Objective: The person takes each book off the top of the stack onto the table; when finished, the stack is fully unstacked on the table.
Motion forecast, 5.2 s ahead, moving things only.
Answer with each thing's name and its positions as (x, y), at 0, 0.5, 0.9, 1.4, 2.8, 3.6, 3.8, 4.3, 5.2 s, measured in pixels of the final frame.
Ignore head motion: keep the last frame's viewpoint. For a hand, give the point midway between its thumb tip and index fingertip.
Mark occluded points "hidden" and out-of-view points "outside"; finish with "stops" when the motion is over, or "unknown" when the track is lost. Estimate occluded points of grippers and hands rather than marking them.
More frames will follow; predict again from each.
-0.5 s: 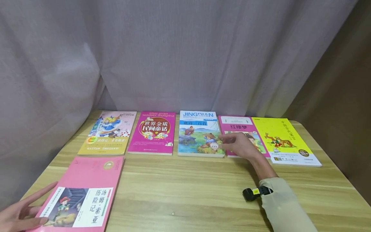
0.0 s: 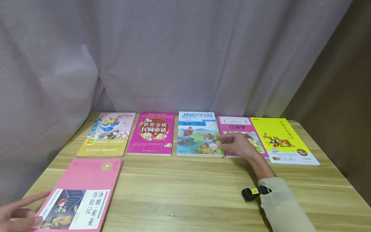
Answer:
blue JINGDIAN Tang poems book: (199, 134) (199, 134) (199, 134) (199, 134) (199, 134) (197, 134) (195, 135) (192, 137) (189, 140)

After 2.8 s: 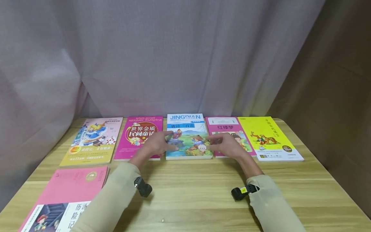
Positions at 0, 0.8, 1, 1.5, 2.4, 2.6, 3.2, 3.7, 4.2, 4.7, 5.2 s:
blue JINGDIAN Tang poems book: (188, 136) (186, 137) (184, 137) (181, 139) (178, 143) (176, 141) (166, 138) (155, 149) (142, 174) (136, 192) (133, 201)
left hand: (182, 139) (179, 138) (177, 138) (173, 138) (166, 140) (165, 137) (152, 135) (139, 146) (123, 173) (118, 193) (115, 204)

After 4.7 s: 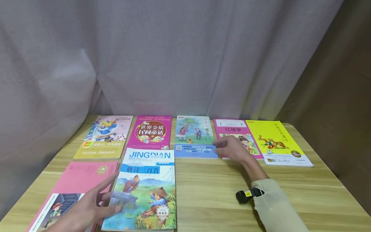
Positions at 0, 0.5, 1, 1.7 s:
blue JINGDIAN Tang poems book: (143, 188) (140, 197) stops
left hand: (128, 187) (124, 198) (125, 201) unknown

